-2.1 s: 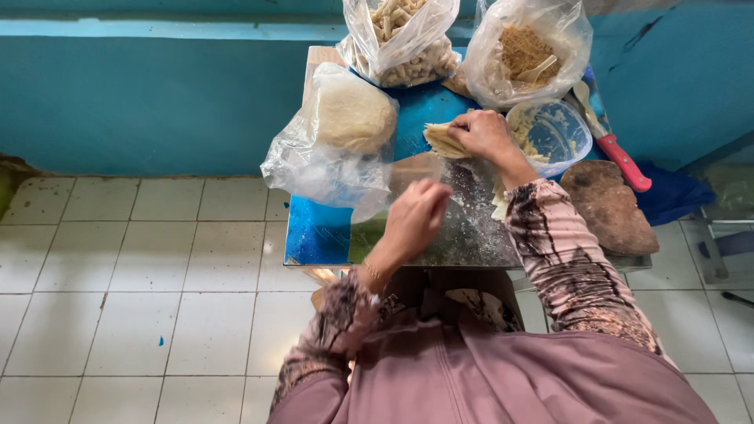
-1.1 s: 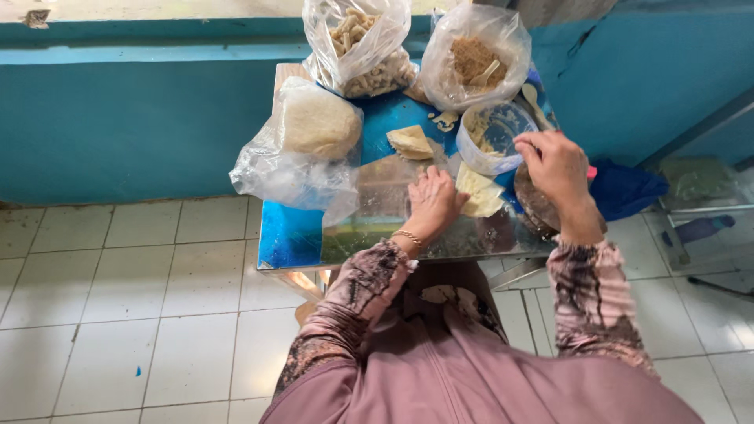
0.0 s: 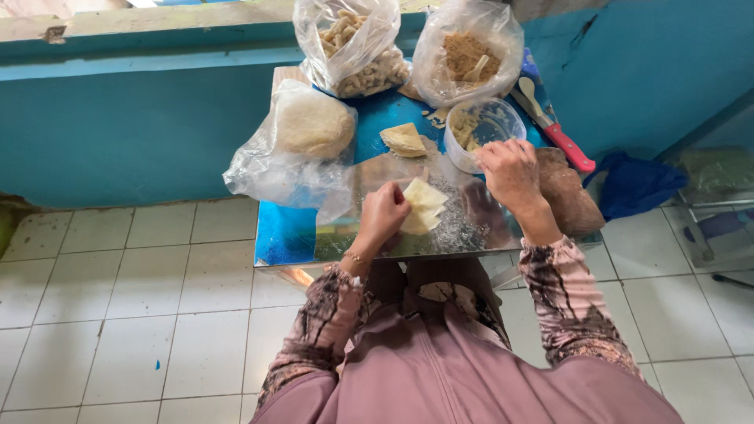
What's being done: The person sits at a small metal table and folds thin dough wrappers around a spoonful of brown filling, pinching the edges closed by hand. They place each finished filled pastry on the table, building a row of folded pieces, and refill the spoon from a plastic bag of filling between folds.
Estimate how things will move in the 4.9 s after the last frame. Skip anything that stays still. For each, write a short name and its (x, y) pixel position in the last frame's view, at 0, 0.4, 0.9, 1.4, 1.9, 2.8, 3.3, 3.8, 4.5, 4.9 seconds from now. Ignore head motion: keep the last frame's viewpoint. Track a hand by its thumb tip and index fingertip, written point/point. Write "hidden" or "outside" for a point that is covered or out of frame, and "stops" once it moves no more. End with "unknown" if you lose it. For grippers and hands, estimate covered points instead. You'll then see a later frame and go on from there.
white plastic spoon: (476, 69) (476, 69) (488, 81) (501, 67) (431, 204) (483, 105) (464, 59) stops
thin dough wrapper: (419, 214) (401, 219) stops
thin dough wrapper: (424, 204) (406, 208) stops
thin dough wrapper: (424, 192) (406, 195) stops
left hand: (406, 199)/(399, 198) (391, 217)/(384, 215) (392, 244)/(391, 233) (402, 240)/(394, 215) (392, 230)/(392, 214) (404, 250)/(402, 228) (388, 244)/(389, 220) (386, 240)/(389, 223) (387, 236)/(380, 235) (397, 238)/(393, 228)
right hand: (476, 165)/(478, 153) (499, 103)/(501, 89) (507, 58)/(508, 61) (525, 59)/(521, 62) (455, 189)/(451, 191) (507, 103)/(499, 105) (421, 217)/(395, 210) (433, 194)/(406, 193) (415, 232)/(426, 229) (412, 237)/(417, 227)

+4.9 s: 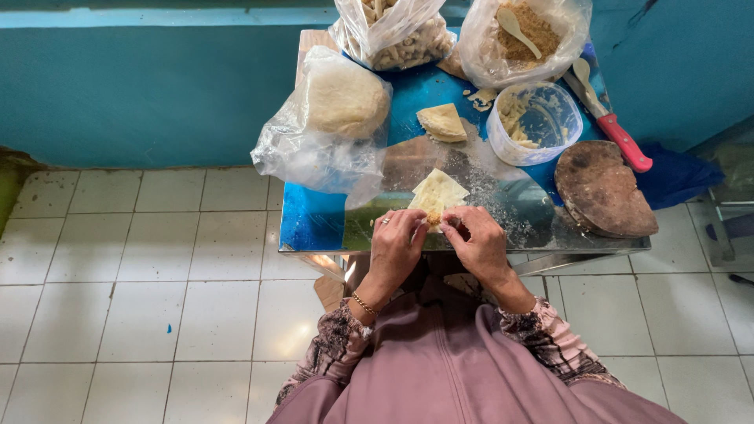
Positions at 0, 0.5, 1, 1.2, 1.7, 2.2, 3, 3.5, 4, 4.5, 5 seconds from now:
white plastic spoon: (517, 32) (517, 32) (517, 32) (517, 32) (517, 32) (517, 32) (517, 32) (517, 32) (527, 18) (533, 48) (453, 189)
thin dough wrapper: (434, 213) (432, 202) (431, 203) (431, 201) (430, 199) (429, 196) (431, 159) hidden hidden hidden hidden
left hand: (426, 226)/(422, 216) (425, 220)/(423, 217) (426, 207)/(421, 204) (425, 205)/(422, 204) (423, 199)/(420, 195) (420, 190)/(417, 190) (421, 200)/(414, 173) (422, 205)/(420, 201) (432, 220)/(427, 216) (429, 205)/(428, 201) (429, 205)/(437, 193)
right hand: (442, 226)/(448, 215) (437, 226)/(435, 214) (434, 216)/(438, 207) (435, 210)/(438, 204) (436, 209)/(438, 202) (436, 203)/(439, 193) (437, 166)/(442, 158) outside (545, 34)/(545, 39) (558, 55)/(549, 61) (473, 194)/(473, 187)

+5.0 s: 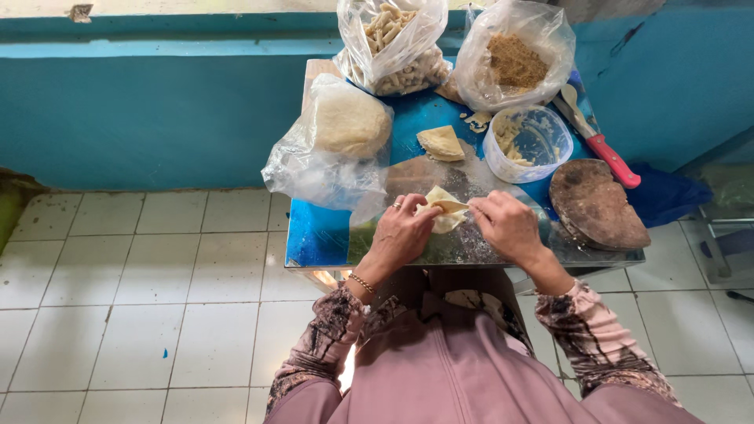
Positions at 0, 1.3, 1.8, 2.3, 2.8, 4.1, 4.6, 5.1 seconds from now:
white plastic spoon: (454, 206) (521, 72) stops
left hand: (431, 223)/(438, 211) (419, 231)/(413, 227) (419, 215)/(422, 200) (417, 217)/(426, 207) (422, 225)/(415, 222) (431, 227)/(430, 224) (427, 223)/(429, 219) (427, 205)/(426, 203)
right hand: (472, 211)/(472, 205) (484, 143)/(489, 143) (438, 192)/(427, 185) (438, 186)/(438, 182) (455, 224)/(463, 221) (448, 226)/(447, 219) (443, 231)/(447, 224) (440, 212)/(438, 205)

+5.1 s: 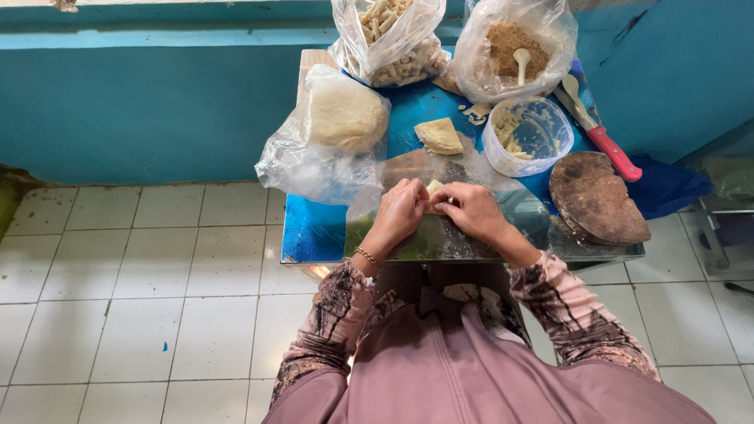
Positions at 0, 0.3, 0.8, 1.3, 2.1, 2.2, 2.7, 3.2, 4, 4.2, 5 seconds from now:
thin dough wrapper: (432, 198) (433, 195) (432, 192) (432, 192) (438, 188) (438, 188) (434, 191) (433, 208) (442, 233) (443, 234) (439, 228)
left hand: (425, 199)/(423, 198) (423, 200)/(423, 198) (421, 193)/(421, 194) (421, 202)/(420, 193) (429, 193)/(427, 189) (427, 194)/(426, 185) (422, 184)/(420, 182) (422, 183)/(423, 183) (433, 236)/(432, 238) (439, 242)/(436, 235) (437, 239)/(435, 228)
right hand: (438, 206)/(436, 200) (433, 207)/(437, 201) (432, 206)/(436, 197) (433, 204)/(434, 200) (437, 207)/(434, 200) (432, 208)/(431, 200) (431, 209)/(434, 201) (443, 227)/(439, 217) (442, 244)/(445, 238) (446, 238)/(447, 233) (452, 247)/(446, 227)

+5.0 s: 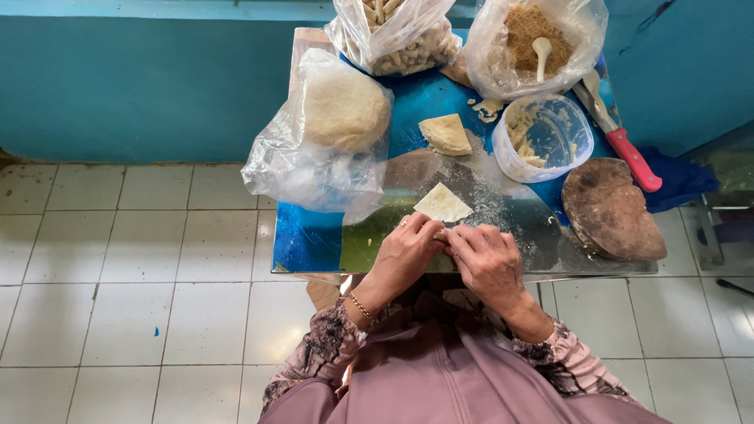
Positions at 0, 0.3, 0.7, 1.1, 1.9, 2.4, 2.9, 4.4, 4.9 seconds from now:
white plastic spoon: (542, 55) (542, 55) (542, 55) (536, 58) (529, 61) (496, 146) (456, 198) (550, 65) (550, 65)
thin dough wrapper: (442, 236) (443, 241) (445, 210) hidden hidden hidden hidden hidden hidden
left hand: (438, 244)/(437, 233) (442, 245)/(435, 238) (436, 213)/(433, 221) (435, 216)/(428, 196) (437, 241)/(439, 228) (421, 223)/(420, 212) (426, 219)/(442, 200) (426, 226)/(427, 214) (424, 223)/(425, 212)
right hand: (454, 252)/(449, 232) (449, 249)/(452, 235) (446, 225)/(436, 202) outside (553, 63)/(556, 82) (521, 145)/(516, 153) (479, 206)/(477, 196) (531, 187)/(536, 165) (522, 190)/(535, 168)

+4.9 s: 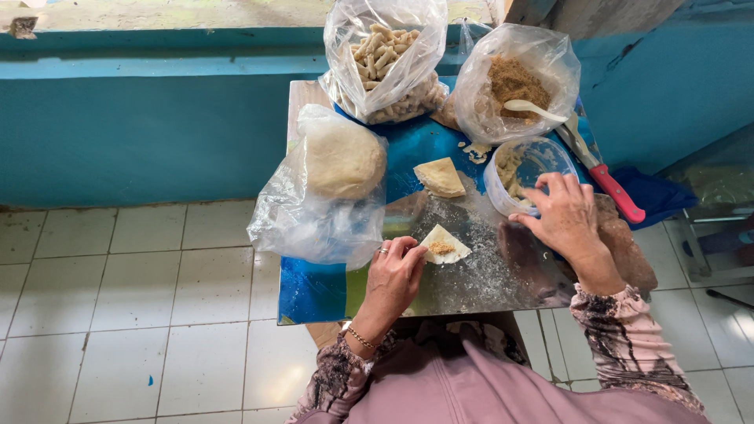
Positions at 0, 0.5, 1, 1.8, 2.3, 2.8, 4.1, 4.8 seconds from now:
thin dough wrapper: (443, 246) (443, 246) (443, 246) (443, 246) (441, 246) (439, 246) (436, 234) (434, 233)
left hand: (423, 261)/(423, 250) (422, 263)/(422, 251) (421, 263)/(422, 252) (421, 260)/(422, 249) (424, 249)/(419, 247) (423, 266)/(430, 256) (430, 246)/(429, 244) (427, 237)/(427, 236)
right hand: (514, 222)/(525, 201) (511, 224)/(528, 206) (508, 223)/(528, 207) (475, 235)/(448, 223) (456, 250)/(463, 245) (450, 270)/(449, 250) (440, 243)/(439, 238) (436, 240)/(439, 231)

